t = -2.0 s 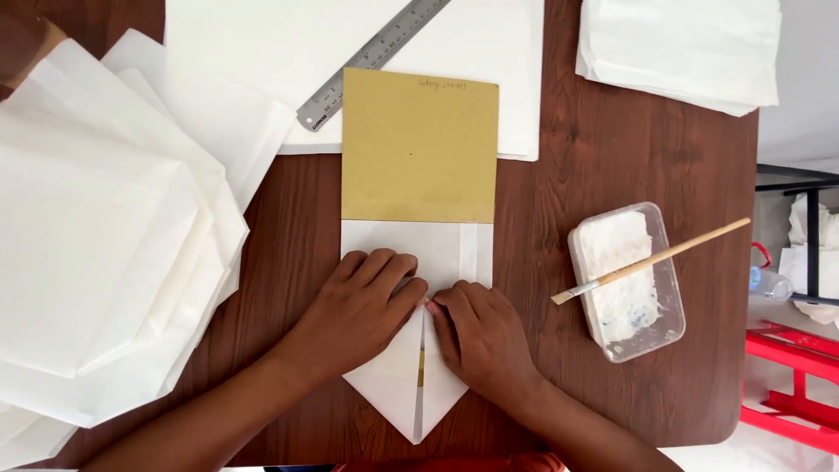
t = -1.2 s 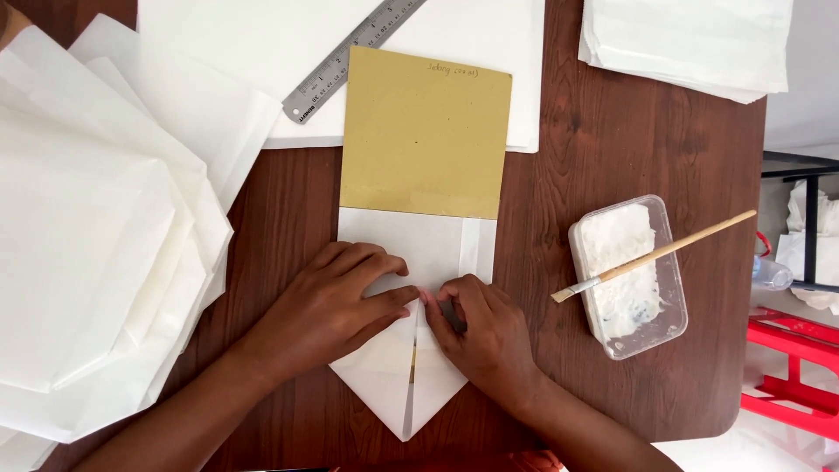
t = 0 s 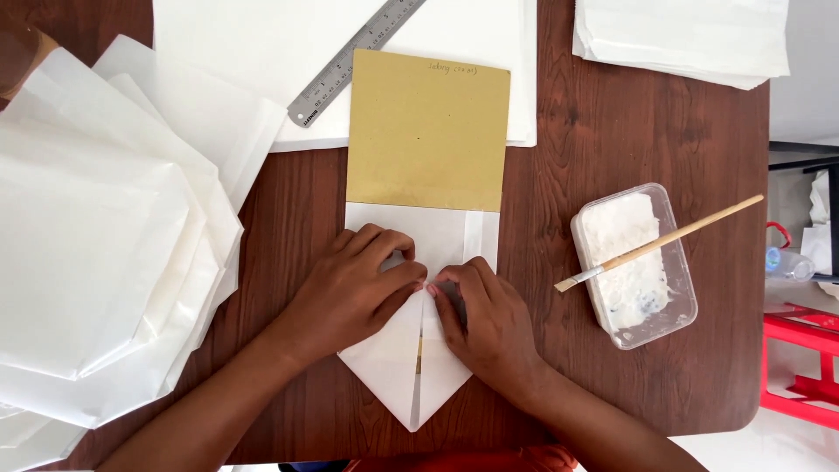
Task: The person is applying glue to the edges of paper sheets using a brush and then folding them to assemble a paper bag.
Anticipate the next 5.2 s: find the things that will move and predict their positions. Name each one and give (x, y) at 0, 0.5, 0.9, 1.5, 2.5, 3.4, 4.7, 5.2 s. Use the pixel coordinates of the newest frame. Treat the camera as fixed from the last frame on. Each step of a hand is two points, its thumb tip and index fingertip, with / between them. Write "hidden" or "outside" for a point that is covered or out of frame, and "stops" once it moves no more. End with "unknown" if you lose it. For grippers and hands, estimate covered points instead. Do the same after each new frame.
wooden-handled glue brush: (659, 241) (659, 241) (659, 241) (659, 241) (659, 229) outside outside (603, 388)
white paper bag with yellow card insert: (422, 243) (423, 251) (424, 257) (425, 260) (441, 251) (430, 236) (432, 258) (430, 259)
left hand: (413, 276)/(412, 281) (410, 301)/(433, 293) (402, 312)/(427, 292) (402, 340)/(427, 296) (417, 316)/(450, 290) (418, 318)/(440, 277) (423, 352)/(441, 296) (418, 362)/(444, 297)
right hand: (436, 288)/(441, 283) (441, 323)/(432, 321) (393, 462)/(365, 373) outside (746, 175)/(722, 207) outside outside (707, 456)/(670, 406)

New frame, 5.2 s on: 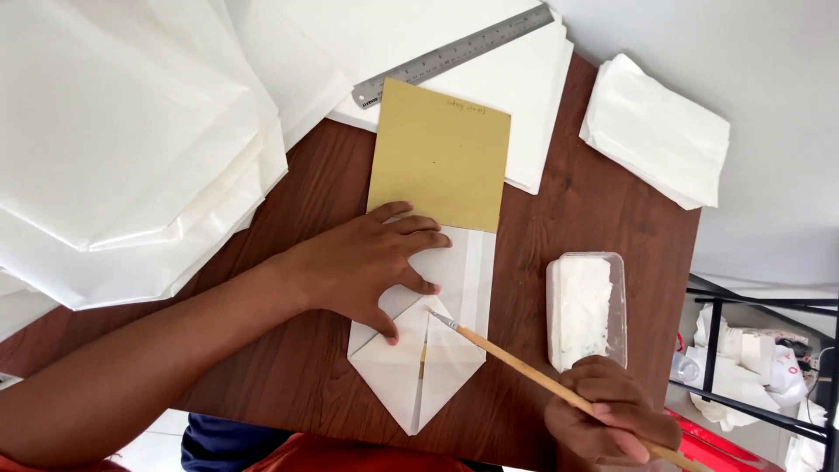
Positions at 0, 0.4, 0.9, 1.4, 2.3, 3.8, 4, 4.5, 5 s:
wooden-handled glue brush: (564, 391) (580, 356) (496, 397) (519, 389) (595, 396) (624, 400) (626, 390) (632, 385) (530, 398)
right hand: (640, 451)/(614, 413) (639, 368)/(604, 360) (543, 431)/(564, 445) (613, 459)/(592, 439) (659, 445)/(612, 409) (672, 435)/(636, 407) (683, 430)/(635, 397) (685, 403)/(651, 389) (560, 432)/(580, 434)

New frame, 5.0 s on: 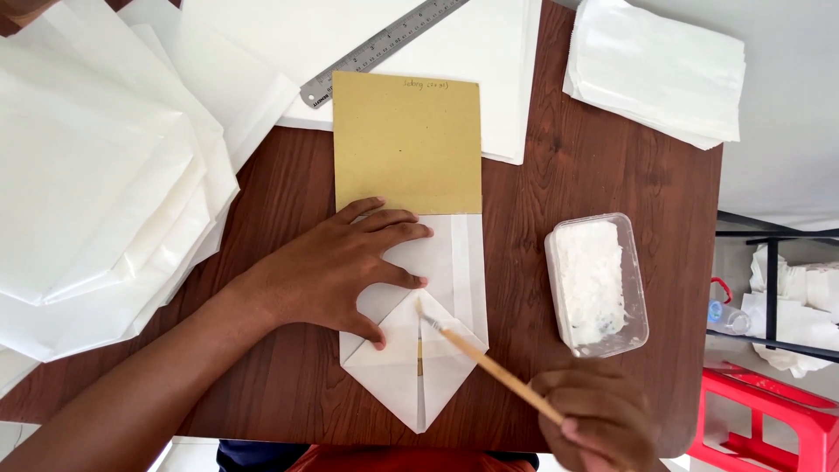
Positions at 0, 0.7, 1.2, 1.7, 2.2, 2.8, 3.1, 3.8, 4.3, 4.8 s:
wooden-handled glue brush: (518, 387) (578, 375) (642, 353) (627, 257) (604, 252) (620, 250) stops
left hand: (383, 349)/(420, 288) (384, 349)/(423, 281) (386, 348)/(424, 279) (393, 337)/(400, 300) (383, 328)/(367, 323) (381, 320)/(363, 317) (380, 319)/(358, 320) (385, 311)/(356, 312) (362, 308)/(358, 318) (362, 314)/(364, 318)
right hand: (554, 420)/(574, 421) (642, 415)/(597, 385) (710, 369)/(664, 355) (701, 215)/(674, 237) (669, 207)/(638, 235) (779, 273)/(747, 287) (455, 322)/(463, 302) (429, 318)/(438, 304) (437, 315)/(437, 310) (445, 315)/(439, 304)

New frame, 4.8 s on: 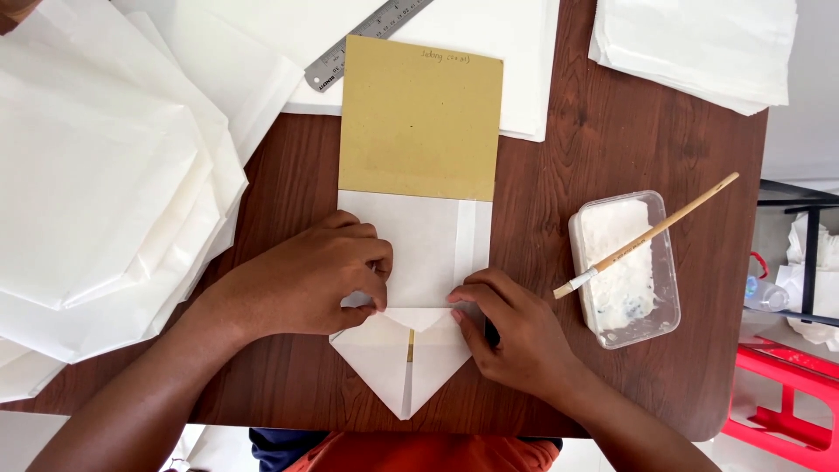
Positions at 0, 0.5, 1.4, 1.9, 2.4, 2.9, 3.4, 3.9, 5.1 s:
white paper bag with yellow card insert: (414, 232) (414, 232) (413, 239) (414, 238) (413, 239) (416, 243) (430, 263) (441, 281) (425, 161)
left hand: (374, 311)/(376, 316) (374, 311)/(374, 317) (384, 325)/(367, 317) (381, 320)/(390, 318) (379, 316)/(379, 327) (377, 313)/(382, 328) (367, 319)/(378, 318) (399, 322)/(376, 274) (430, 247)/(459, 160)
right hand: (459, 312)/(452, 301) (422, 330)/(422, 335) (415, 358)/(416, 346) (439, 311)/(431, 295) (425, 351)/(407, 348) (449, 360)/(427, 347) (480, 349)/(453, 335) (486, 339)/(502, 287) (732, 200)/(705, 224)

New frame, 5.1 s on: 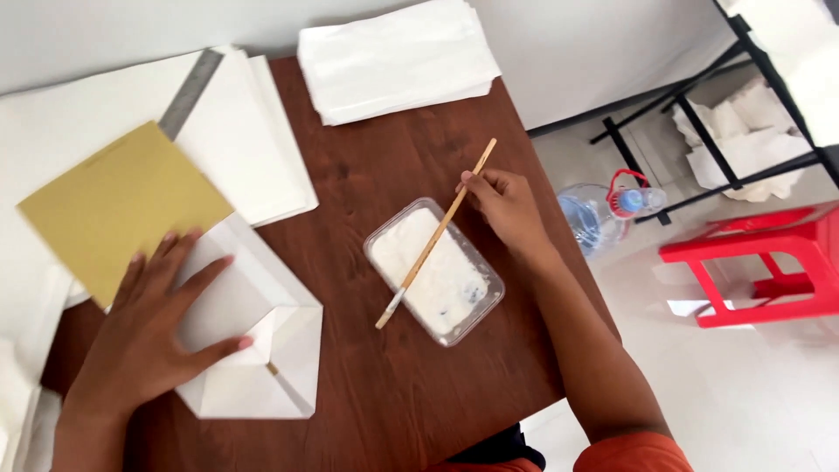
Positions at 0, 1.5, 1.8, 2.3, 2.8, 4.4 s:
wooden-handled glue brush: (437, 233) (573, 223) (567, 210) (444, 295) (388, 383) (399, 386)
left hand: (243, 341)/(227, 260) (246, 336)/(231, 257) (241, 333)/(228, 257) (260, 341)/(216, 252) (259, 351)/(209, 255) (262, 349)/(213, 254)
right hand: (465, 172)/(461, 199) (591, 203)/(584, 216) (618, 178)/(602, 201) (491, 271)/(489, 270) (444, 371)/(447, 362) (448, 393)/(454, 373)

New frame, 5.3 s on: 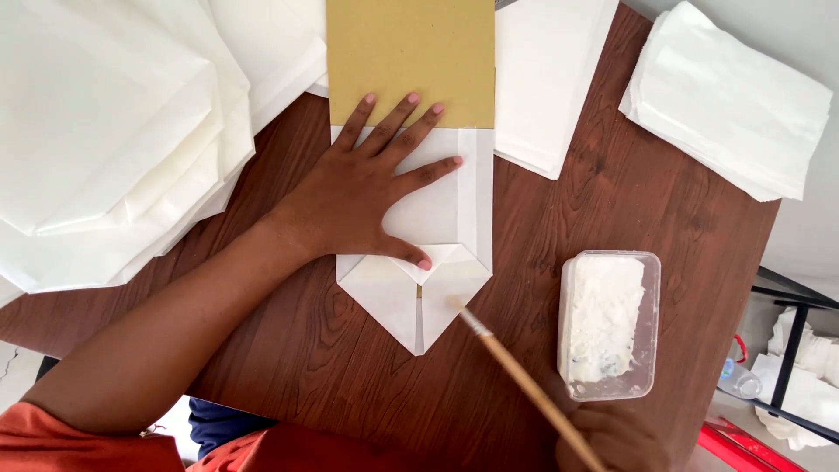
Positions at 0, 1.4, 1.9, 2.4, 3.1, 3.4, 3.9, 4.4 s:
wooden-handled glue brush: (531, 389) (533, 403) (638, 423) (799, 432) outside (830, 433) outside (582, 431)
white paper bag with yellow card insert: (413, 165) (414, 166) (419, 161) (433, 163) (430, 160) (432, 161) (431, 162) (418, 169)
left hand: (429, 273)/(460, 156) (429, 273)/(460, 157) (431, 271)/(466, 158) (412, 282)/(463, 159) (413, 281)/(466, 158) (413, 279)/(469, 155) (416, 281)/(474, 157) (424, 287)/(466, 160)
right hand: (592, 453)/(585, 464) outside/(625, 450) outside/(709, 454) outside/(801, 437) outside outside/(832, 438) outside (615, 467)/outside

